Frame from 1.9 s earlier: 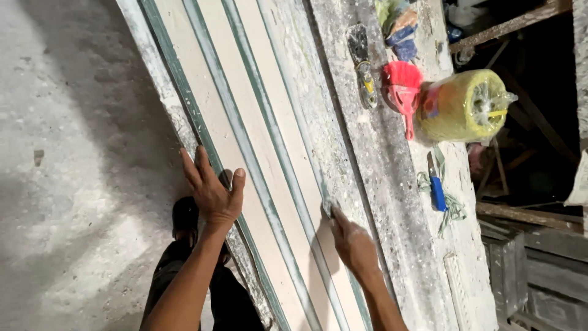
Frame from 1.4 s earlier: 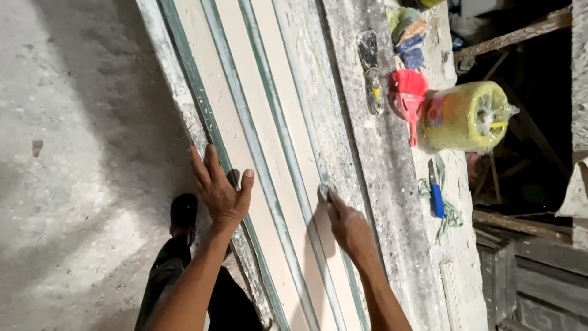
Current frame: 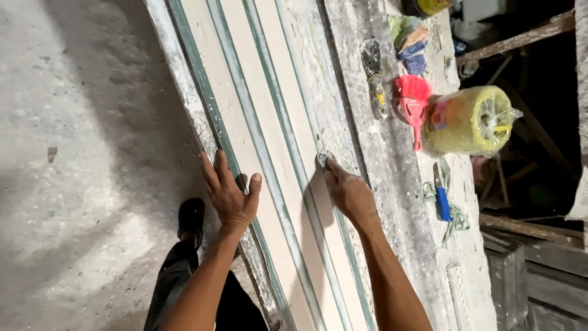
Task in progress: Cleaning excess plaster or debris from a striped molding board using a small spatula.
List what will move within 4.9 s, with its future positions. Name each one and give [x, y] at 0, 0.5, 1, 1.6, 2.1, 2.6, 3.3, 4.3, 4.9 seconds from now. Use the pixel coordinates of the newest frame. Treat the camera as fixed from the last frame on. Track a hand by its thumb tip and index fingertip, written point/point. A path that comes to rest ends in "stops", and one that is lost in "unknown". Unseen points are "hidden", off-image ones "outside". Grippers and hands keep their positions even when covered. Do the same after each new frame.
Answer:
small metal spatula: [323, 162] [328, 165] [328, 168] [316, 118] [315, 119] [327, 152] [321, 128] [326, 125] [311, 74]
left hand: [256, 175]/[218, 149] [258, 173]/[219, 149] [261, 171]/[220, 149] [262, 173]/[222, 151] [261, 175]/[222, 152] [265, 176]/[227, 152] [267, 174]/[229, 150] [272, 171]/[232, 149] [276, 170]/[237, 152]
right hand: [329, 176]/[332, 163] [333, 177]/[335, 163] [331, 172]/[334, 160] [321, 133]/[324, 122] [322, 138]/[324, 127] [332, 161]/[333, 148] [326, 142]/[330, 130] [329, 134]/[333, 124] [317, 87]/[320, 79]

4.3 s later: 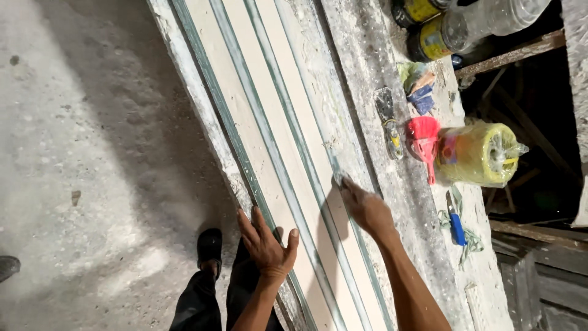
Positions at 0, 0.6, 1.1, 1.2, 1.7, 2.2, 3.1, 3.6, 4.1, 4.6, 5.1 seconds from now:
small metal spatula: [340, 179] [324, 133] [325, 159] [318, 140] [316, 135] [309, 109] [328, 164] [326, 145] [326, 140] [320, 131] [316, 121]
left hand: [293, 231]/[254, 209] [296, 227]/[257, 208] [224, 140]/[187, 126] [227, 123]/[187, 105] [237, 121]/[194, 101] [238, 118]/[195, 97] [239, 116]/[198, 94] [241, 116]/[203, 95] [244, 118]/[205, 97] stops
right hand: [344, 190]/[346, 176] [331, 147]/[332, 137] [334, 171]/[334, 158] [329, 159]/[328, 147] [326, 147]/[325, 138] [320, 120]/[314, 116] [333, 169]/[334, 156] [329, 146]/[327, 136] [331, 147]/[332, 136] [326, 137]/[326, 128] [322, 131]/[325, 123]

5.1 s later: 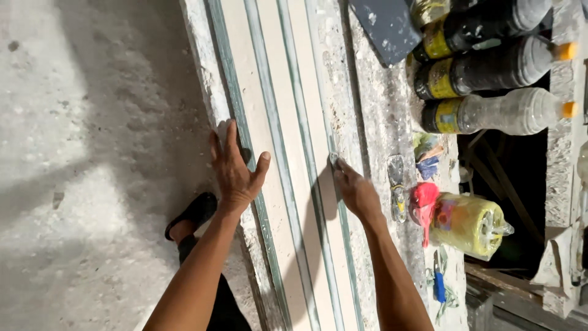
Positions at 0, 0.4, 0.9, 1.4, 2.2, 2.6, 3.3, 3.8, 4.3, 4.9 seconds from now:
small metal spatula: [334, 161] [330, 148] [333, 141] [329, 142] [325, 107] [330, 140] [326, 151] [324, 126] [324, 121] [328, 138]
left hand: [269, 154]/[232, 123] [266, 153]/[229, 121] [267, 149]/[232, 118] [247, 51]/[201, 22] [249, 71]/[206, 41] [249, 73]/[206, 42] [252, 77]/[207, 41] stops
right hand: [340, 174]/[342, 163] [336, 168]/[339, 155] [339, 157]/[341, 144] [332, 146]/[333, 136] [332, 121]/[334, 112] [336, 153]/[336, 145] [332, 166]/[334, 155] [329, 140]/[332, 128] [331, 138]/[333, 127] [332, 149]/[334, 137]

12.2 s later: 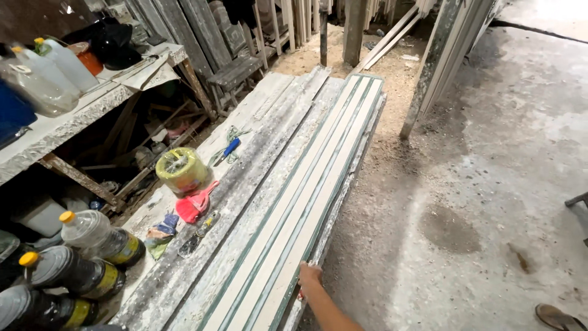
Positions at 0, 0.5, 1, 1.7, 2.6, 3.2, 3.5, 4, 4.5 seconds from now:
small metal spatula: [308, 276] [309, 281] [310, 280] outside outside outside outside outside outside
green and white striped molding board: [287, 232] [270, 256] [240, 299] outside outside outside outside stops
right hand: [302, 262]/[305, 270] [302, 272]/[302, 279] [300, 277]/[298, 283] outside outside outside outside outside outside

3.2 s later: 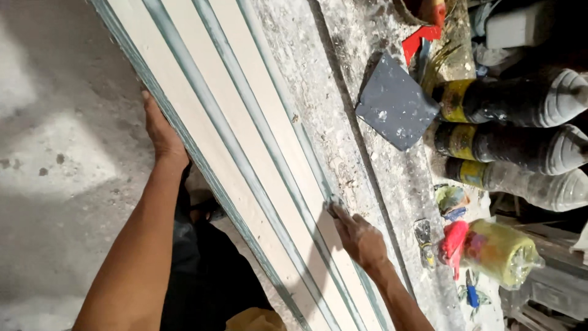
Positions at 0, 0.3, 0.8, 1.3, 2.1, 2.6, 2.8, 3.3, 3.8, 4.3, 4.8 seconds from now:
small metal spatula: [332, 207] [344, 220] [334, 194] [328, 180] [328, 175] [306, 137] [317, 144] [327, 152] [332, 159] [319, 130] [314, 129]
green and white striped molding board: [308, 253] [313, 250] [311, 254] [313, 253] [312, 247] [310, 239] [312, 238] [313, 230] [313, 233] [308, 224] [309, 227]
left hand: [143, 97]/[157, 89] [148, 98]/[156, 90] [149, 101]/[156, 88] [154, 109]/[161, 94] [165, 114]/[168, 96] [166, 113]/[173, 92] [168, 115]/[176, 96] [176, 110]/[171, 101] [170, 84]/[152, 74] [173, 82]/[154, 72] [178, 83]/[158, 74]
right hand: [340, 225]/[337, 205] [347, 234]/[347, 218] [341, 212]/[338, 197] [335, 193]/[332, 179] [336, 189]/[333, 175] [312, 149]/[311, 132] [322, 156]/[321, 140] [332, 166]/[331, 150] [340, 170]/[336, 157] [325, 139]/[323, 128] [318, 134]/[318, 121]

